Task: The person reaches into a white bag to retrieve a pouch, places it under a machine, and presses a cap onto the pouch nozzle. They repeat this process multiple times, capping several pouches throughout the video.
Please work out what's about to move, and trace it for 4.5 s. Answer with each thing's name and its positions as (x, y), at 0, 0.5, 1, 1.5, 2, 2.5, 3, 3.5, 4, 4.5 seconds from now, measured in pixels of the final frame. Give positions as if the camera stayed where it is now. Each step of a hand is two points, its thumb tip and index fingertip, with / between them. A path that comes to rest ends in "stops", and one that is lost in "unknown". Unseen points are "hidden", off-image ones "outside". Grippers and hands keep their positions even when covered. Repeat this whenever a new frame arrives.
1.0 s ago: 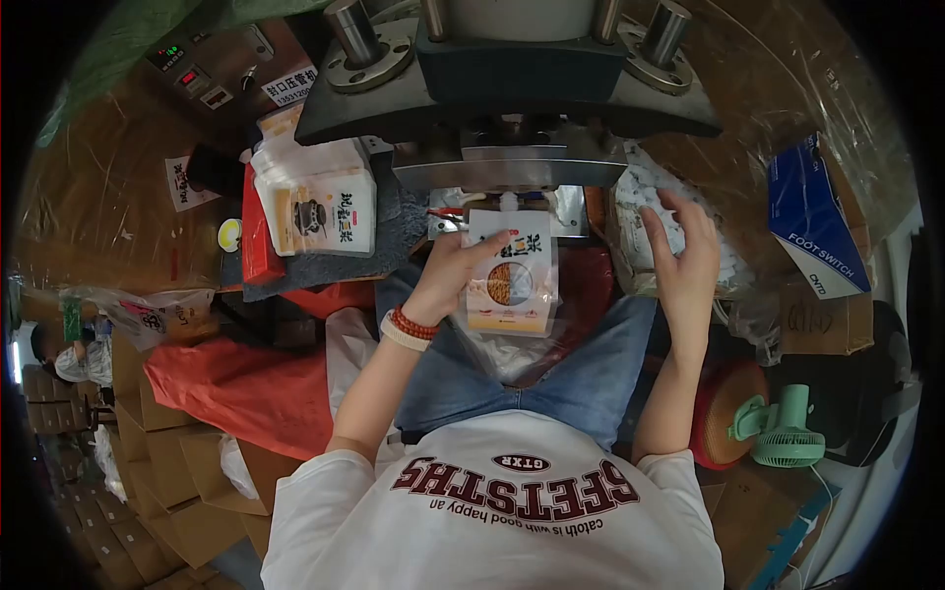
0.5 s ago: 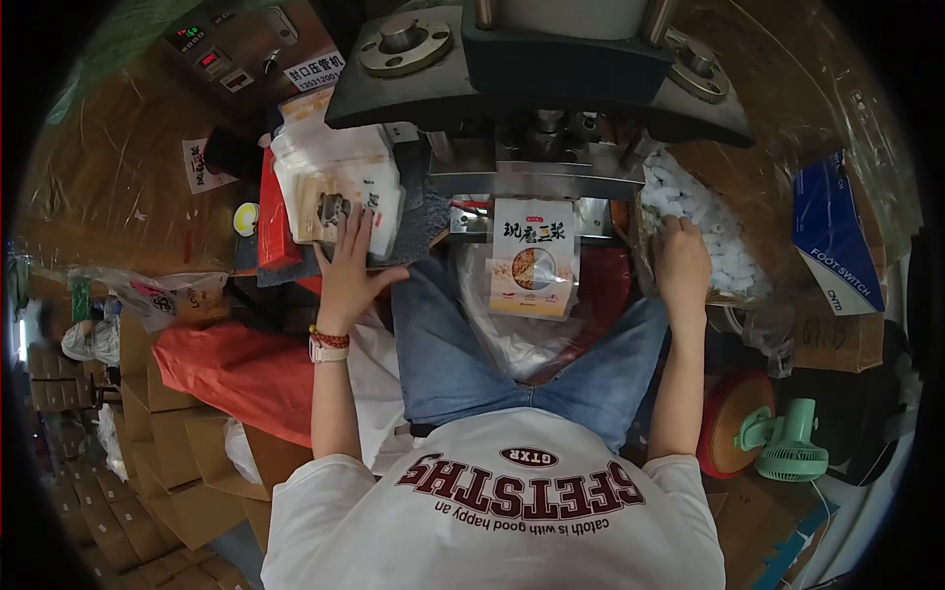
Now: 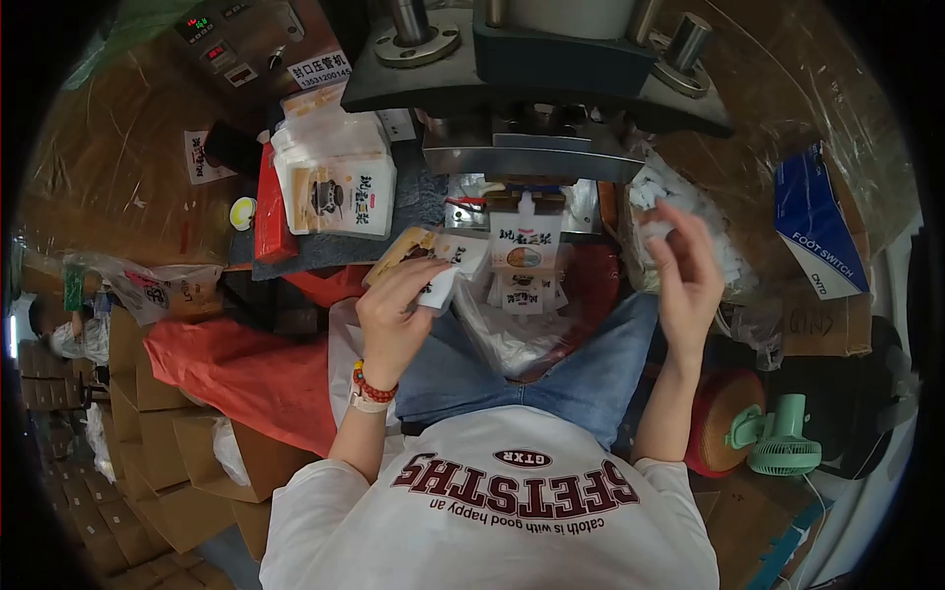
printed soy milk pouch: (427, 264) (522, 289) (527, 282) (528, 248) (523, 248) hidden hidden hidden hidden hidden
printed soy milk pouch: (340, 196) (340, 196) (340, 196) (340, 196) (355, 250) (467, 289) (529, 249) (524, 241) hidden hidden
printed soy milk pouch: hidden hidden hidden hidden (340, 194) (340, 194) (340, 194) (354, 248) (484, 296) (526, 254)
white plastic spout cap: (654, 230) (549, 275) (559, 272) hidden hidden hidden hidden hidden hidden hidden
left hand: (425, 296)/(443, 266) (524, 302)/(529, 288) (537, 294)/(541, 276) (521, 215)/(530, 219) (365, 284)/(375, 256) (451, 307)/(475, 283) (518, 211)/(525, 224) (359, 286)/(372, 253) (476, 302)/(491, 284) (521, 207)/(527, 216)
right hand: (649, 241)/(652, 212) (548, 278)/(549, 262) (561, 283)/(563, 257) (646, 223)/(652, 213) (638, 221)/(646, 198) (531, 308)/(511, 274) (646, 224)/(650, 208) (610, 231)/(621, 201) (531, 304)/(518, 265) (646, 220)/(647, 213)

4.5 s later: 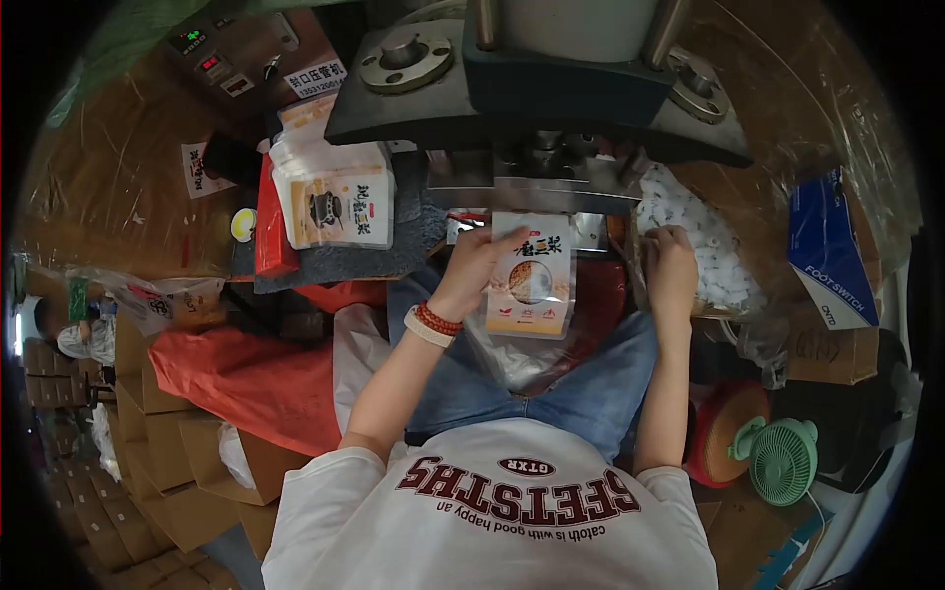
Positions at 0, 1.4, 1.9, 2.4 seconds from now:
printed soy milk pouch: (340, 208) (530, 270) (530, 271) hidden
printed soy milk pouch: hidden (339, 210) (358, 262) (441, 309)
white plastic spout cap: hidden hidden (643, 248) (507, 323)
left hand: (524, 226)/(530, 234) (526, 230)/(534, 234) (371, 295)/(371, 268) (429, 330)/(459, 305)
right hand: (653, 237)/(655, 230) (667, 250)/(673, 236) (638, 258)/(648, 234) (523, 339)/(509, 297)

